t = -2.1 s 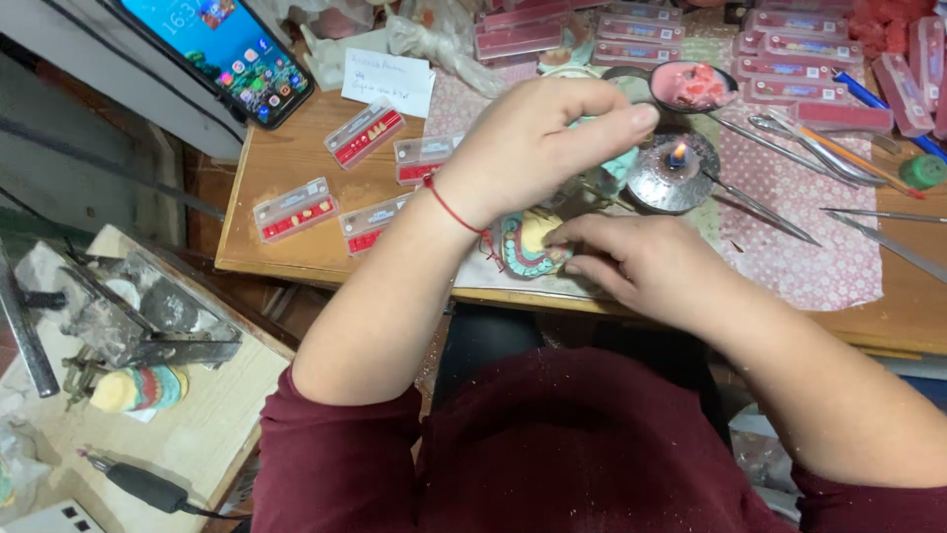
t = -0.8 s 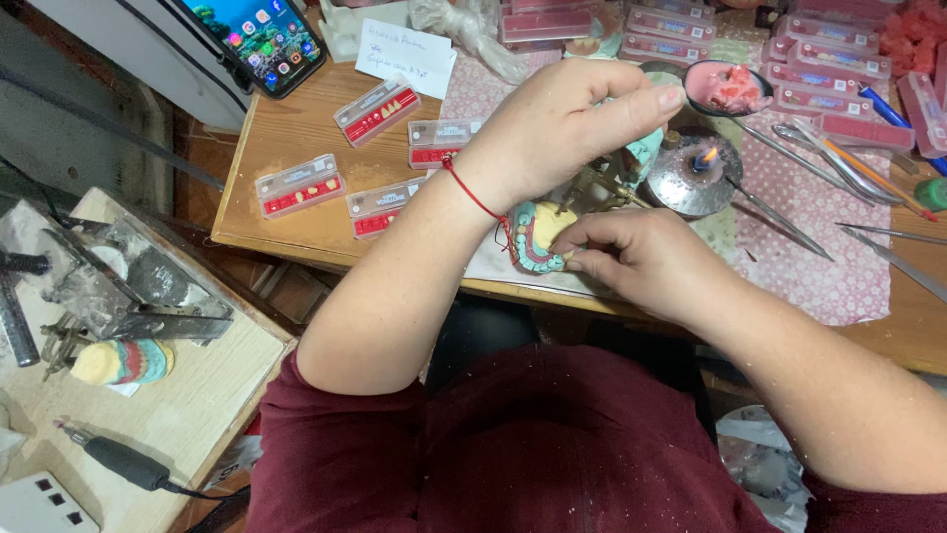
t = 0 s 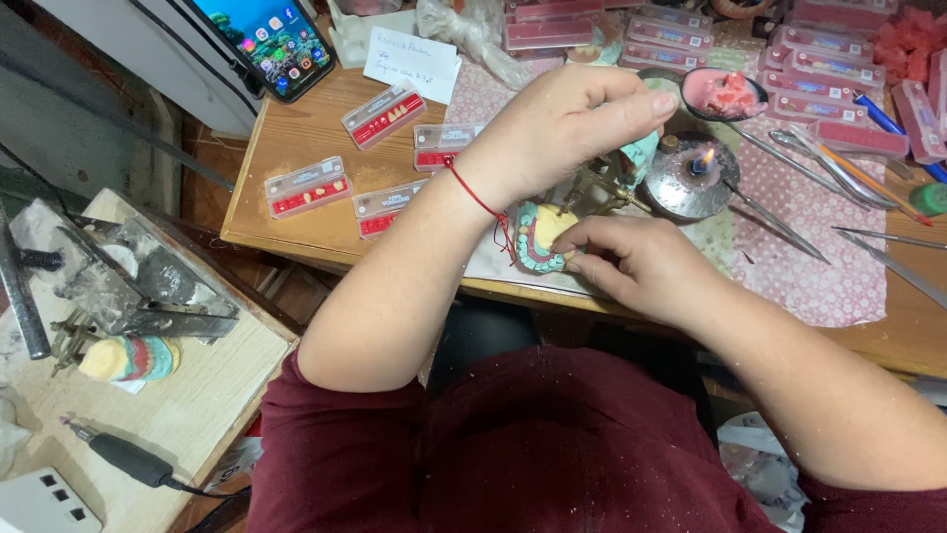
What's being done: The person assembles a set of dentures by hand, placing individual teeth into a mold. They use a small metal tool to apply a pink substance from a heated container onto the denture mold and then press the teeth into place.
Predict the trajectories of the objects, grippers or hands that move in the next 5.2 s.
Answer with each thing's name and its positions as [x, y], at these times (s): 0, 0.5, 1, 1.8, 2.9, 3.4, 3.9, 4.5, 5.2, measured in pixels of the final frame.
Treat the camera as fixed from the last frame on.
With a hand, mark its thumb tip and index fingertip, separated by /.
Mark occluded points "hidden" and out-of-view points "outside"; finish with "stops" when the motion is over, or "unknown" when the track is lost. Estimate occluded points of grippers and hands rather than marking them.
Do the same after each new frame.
brass articulator with teal and yellow denture molds: [574, 210] [565, 195] [594, 215] [598, 226] [521, 211] [529, 223] [539, 296] [549, 202] [541, 209]
left hand: [670, 102]/[628, 144] [584, 86]/[609, 114] [574, 212]/[600, 152] [609, 264]/[619, 169] [536, 237]/[500, 182] [556, 258]/[508, 192] [554, 347]/[504, 271] [529, 236]/[578, 196] [346, 244]/[328, 199]
right hand: [570, 261]/[556, 248] [563, 278]/[577, 216] [561, 284]/[602, 221] [574, 295]/[601, 225] [575, 344]/[614, 260] unknown

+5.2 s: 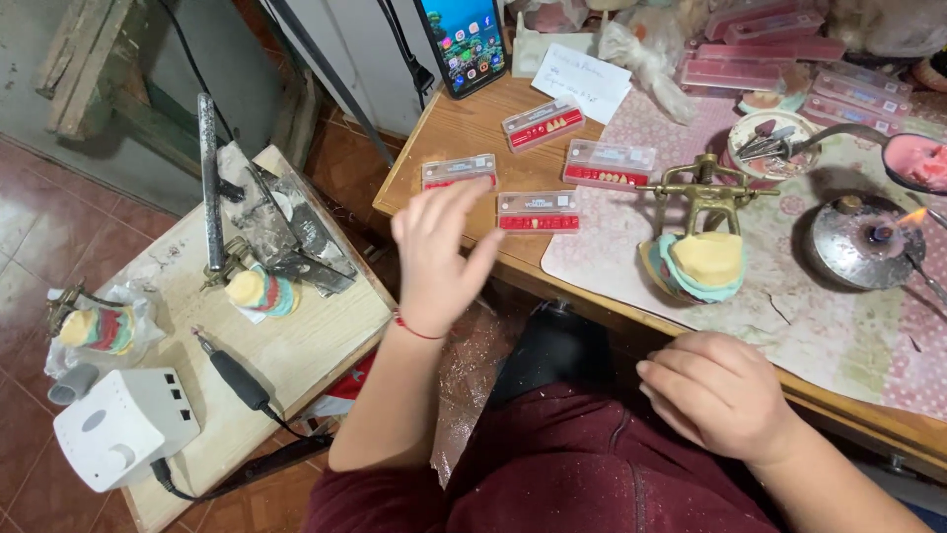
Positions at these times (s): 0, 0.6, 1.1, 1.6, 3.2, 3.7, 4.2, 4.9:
clear tooth case with red insert: [537, 212] [543, 224] [550, 226] stops
left hand: [509, 231]/[498, 188] [531, 246]/[528, 200] [488, 244]/[483, 251] [518, 272]/[490, 273] [475, 224]/[463, 232] [442, 160]/[445, 153] [486, 181]/[486, 186] [489, 176]/[478, 179]
right hand: [644, 388]/[645, 368] [642, 364]/[643, 349] [653, 363]/[653, 343] [646, 360]/[645, 343] unknown

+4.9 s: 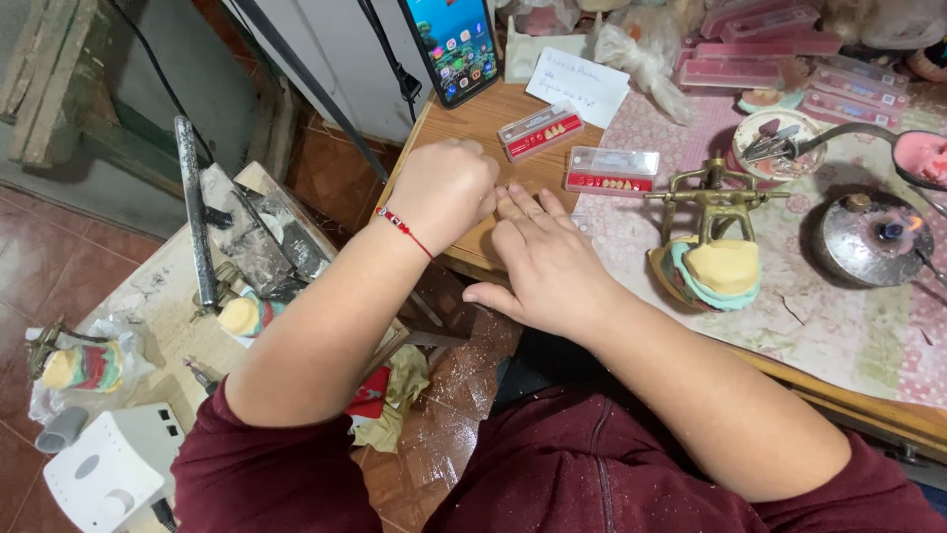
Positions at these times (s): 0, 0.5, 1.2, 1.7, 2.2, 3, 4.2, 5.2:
clear tooth case with red insert: [550, 235] [550, 235] [550, 235] [555, 225] [581, 222] [558, 226] [556, 228] outside
clear tooth case with red insert: [471, 181] [471, 181] [471, 181] [471, 181] [471, 181] [471, 181] [490, 171] [478, 165]
left hand: [486, 189]/[475, 192] [506, 183]/[493, 189] [489, 201]/[493, 197] [514, 228]/[516, 218] [557, 228]/[548, 238] [473, 157]/[465, 159] [456, 183]/[468, 163] unknown
right hand: [464, 298]/[504, 250] [465, 285]/[510, 237] [526, 367]/[545, 356] [547, 311]/[581, 294] [547, 309]/[583, 290] [549, 309]/[581, 286] [568, 293]/[582, 283] outside

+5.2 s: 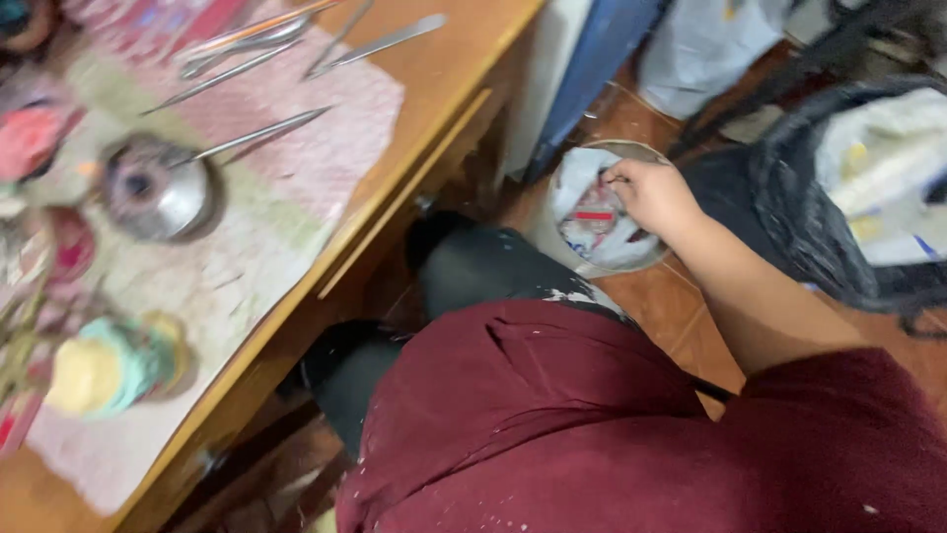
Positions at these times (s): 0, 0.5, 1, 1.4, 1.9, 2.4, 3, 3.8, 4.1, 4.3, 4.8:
right hand: [615, 188]/[608, 179] [429, 352]/[417, 357] outside outside outside outside outside outside outside outside outside

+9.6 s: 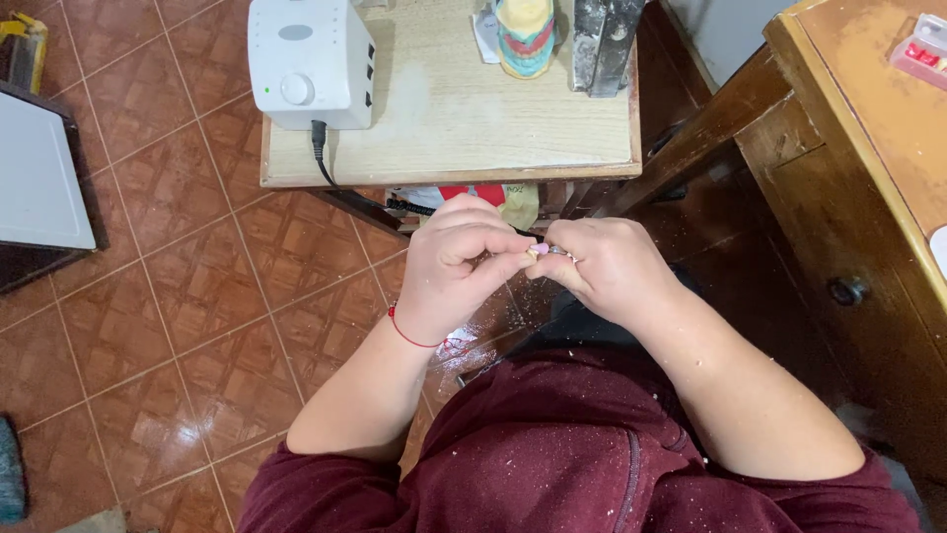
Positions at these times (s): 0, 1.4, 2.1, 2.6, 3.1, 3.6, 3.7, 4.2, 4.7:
right hand: [528, 258]/[554, 254] [527, 260]/[550, 251] [526, 258]/[548, 255] [527, 256]/[544, 256] [527, 257]/[542, 256] [528, 255]/[543, 261] [526, 256]/[541, 264] [527, 254]/[538, 265] [523, 260]/[555, 260]

